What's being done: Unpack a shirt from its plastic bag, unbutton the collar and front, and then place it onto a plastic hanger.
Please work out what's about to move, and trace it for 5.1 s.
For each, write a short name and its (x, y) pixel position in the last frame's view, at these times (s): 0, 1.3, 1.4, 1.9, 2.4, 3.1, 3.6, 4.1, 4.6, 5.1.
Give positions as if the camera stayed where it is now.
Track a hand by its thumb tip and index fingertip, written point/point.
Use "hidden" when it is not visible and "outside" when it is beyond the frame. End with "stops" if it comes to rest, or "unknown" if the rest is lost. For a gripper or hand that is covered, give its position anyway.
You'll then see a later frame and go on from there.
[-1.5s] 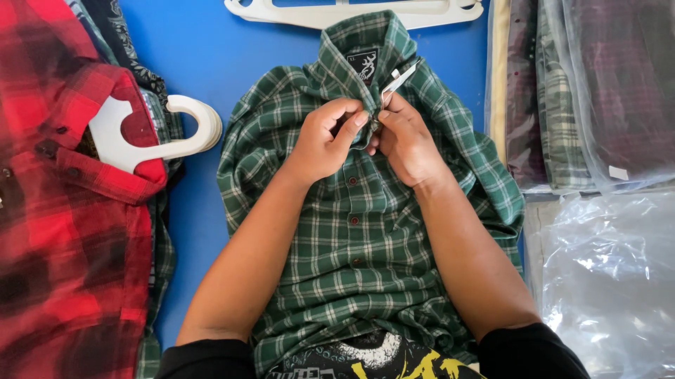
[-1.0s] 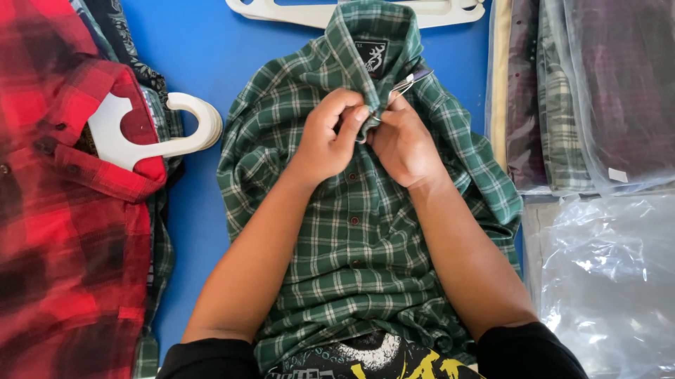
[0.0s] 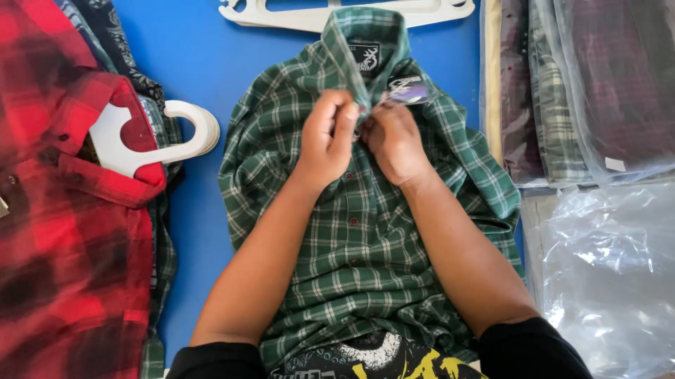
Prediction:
green plaid shirt: (361, 196) (357, 193) (357, 193) (358, 193) (358, 192) (354, 189) (353, 190) (352, 190) (352, 190) (351, 179)
left hand: (350, 104)/(357, 106) (364, 110)/(336, 106) (370, 120)/(343, 119) (353, 108)/(351, 119) (341, 101)/(349, 111) (323, 86)/(328, 95) (347, 151)/(328, 141) (338, 145)/(338, 143) (338, 143)/(336, 140) (330, 133)/(329, 107)
right hand: (371, 104)/(365, 112) (363, 114)/(359, 114) (367, 111)/(361, 115) (369, 112)/(363, 118) (374, 109)/(367, 109) (343, 138)/(350, 139) (355, 140)/(356, 144) (352, 141)/(353, 146) (352, 140)/(355, 141) (350, 136)/(357, 131)

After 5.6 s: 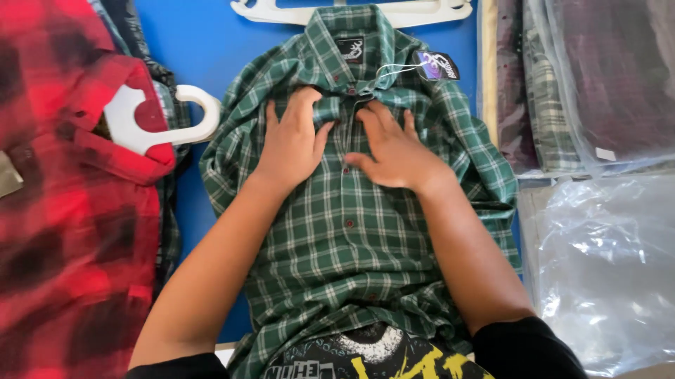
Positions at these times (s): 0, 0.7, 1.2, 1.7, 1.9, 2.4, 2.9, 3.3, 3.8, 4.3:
green plaid shirt: (353, 173) (359, 184) (360, 190) stops
left hand: (328, 125)/(319, 98) (344, 175)/(336, 155) (348, 187)/(355, 169) (347, 198)/(354, 170) (351, 200)/(360, 168) (350, 179)/(349, 166) (344, 172)/(351, 168) (331, 164)/(339, 157) (354, 214)/(338, 200) (353, 215)/(347, 208)
right hand: (348, 159)/(359, 118) (349, 182)/(358, 165) (363, 172)/(363, 171) (348, 189)/(367, 179) (352, 182)/(367, 177) (362, 176)/(362, 175) (366, 169)/(364, 171) (369, 158)/(369, 158) (351, 201)/(384, 214) (356, 221)/(376, 228)

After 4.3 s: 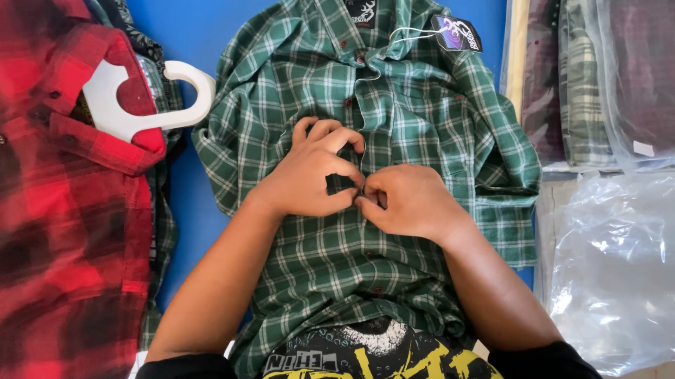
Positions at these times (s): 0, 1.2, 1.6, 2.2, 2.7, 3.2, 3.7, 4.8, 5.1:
green plaid shirt: (365, 175) (362, 179) (362, 175) (364, 171) (366, 148) (365, 133) stops
left hand: (358, 196)/(353, 189) (360, 206)/(343, 192) (346, 189)/(340, 176) (365, 204)/(336, 145) (349, 126)/(343, 86) (352, 137)/(347, 129) (366, 151)/(355, 137) (360, 146)/(362, 143) (361, 148)/(368, 143)
right hand: (361, 203)/(381, 210) (364, 186)/(366, 201) (373, 168)/(378, 180) (373, 243)/(372, 178) (359, 185)/(377, 110) (370, 149)/(370, 117) (370, 158)/(371, 144) (378, 140)/(375, 145) (379, 140)/(377, 145)

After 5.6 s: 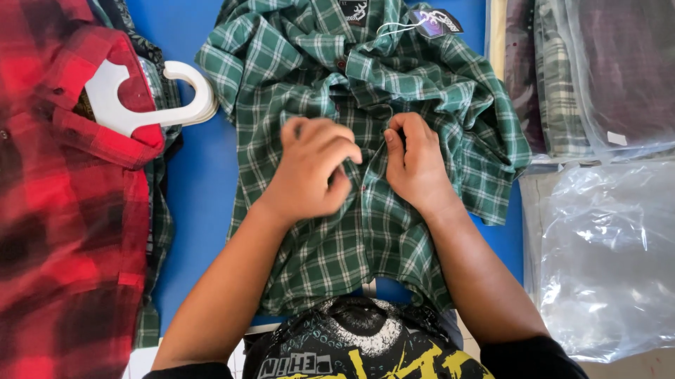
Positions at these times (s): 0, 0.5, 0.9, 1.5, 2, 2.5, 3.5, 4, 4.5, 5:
green plaid shirt: (364, 145) (355, 147) (355, 146) (357, 147) (356, 147) (356, 145) (355, 167) (357, 172) (358, 198) (355, 187)
left hand: (340, 167)/(355, 162) (365, 196)/(348, 190) (362, 194)/(349, 188) (355, 186)/(355, 185) (354, 187)/(356, 187) (354, 182)/(351, 180) (345, 232)/(338, 198) (342, 109)/(338, 106) (383, 187)/(358, 177) (346, 124)/(325, 117)
right hand: (394, 126)/(391, 131) (375, 142)/(383, 142) (364, 185)/(367, 185) (367, 177)/(369, 185) (365, 179)/(367, 183) (369, 186)/(370, 187) (376, 234)/(372, 198) (377, 171)/(376, 158) (425, 21)/(418, 4) (386, 61)/(374, 50)

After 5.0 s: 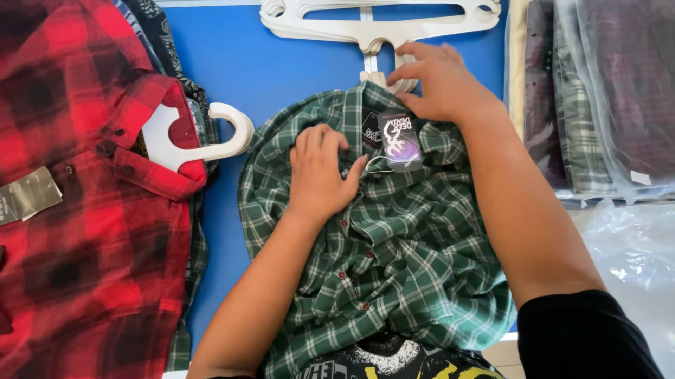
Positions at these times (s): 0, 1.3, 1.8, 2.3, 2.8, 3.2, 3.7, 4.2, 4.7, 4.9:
green plaid shirt: (371, 221) (372, 225) (380, 242) (375, 251) (374, 245) (375, 249) (387, 260) (370, 255) (357, 258) (353, 260)
white plastic hanger: (382, 29) (520, 105) (468, 148) (477, 164) (439, 180) (481, 172) (443, 191) (347, 205) (335, 200) (318, 174)
left hand: (363, 160)/(343, 152) (308, 121)/(311, 104) (384, 163)/(371, 154) (377, 166)/(372, 161) (453, 241)/(467, 246) (368, 158)/(321, 89) (407, 261)/(350, 116) (313, 202)/(253, 179) (281, 194)/(210, 190) (256, 161)/(238, 171)
right hand: (402, 98)/(390, 87) outside/(565, 28) (515, 46)/(495, 47) (541, 58)/(516, 59) (484, 95)/(464, 99) (621, 94)/(587, 78) (540, 111)/(519, 116) (463, 144)/(438, 148) (343, 168)/(349, 140) (403, 130)/(413, 133)

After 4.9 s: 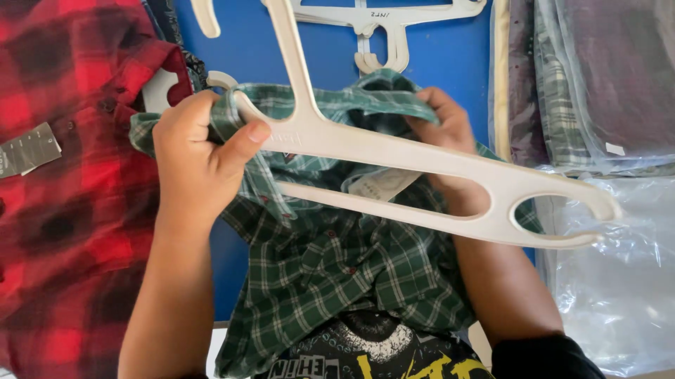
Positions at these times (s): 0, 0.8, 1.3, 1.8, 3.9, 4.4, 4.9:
green plaid shirt: (353, 232) (362, 221) (353, 203) (359, 202) (432, 121) (418, 136) (392, 143)
white plastic hanger: (322, 145) (328, 132) (325, 69) (373, 94) hidden hidden outside
left hand: (264, 122)/(245, 137) (294, 129)/(216, 131) (281, 73)/(202, 95) (338, 104)/(250, 96) (323, 229)/(299, 204) (357, 322)/(338, 327) (363, 324)/(341, 322)
right hand: (404, 111)/(414, 113) (500, 144)/(511, 97) (417, 245)/(417, 171) (472, 106)/(483, 83) unknown

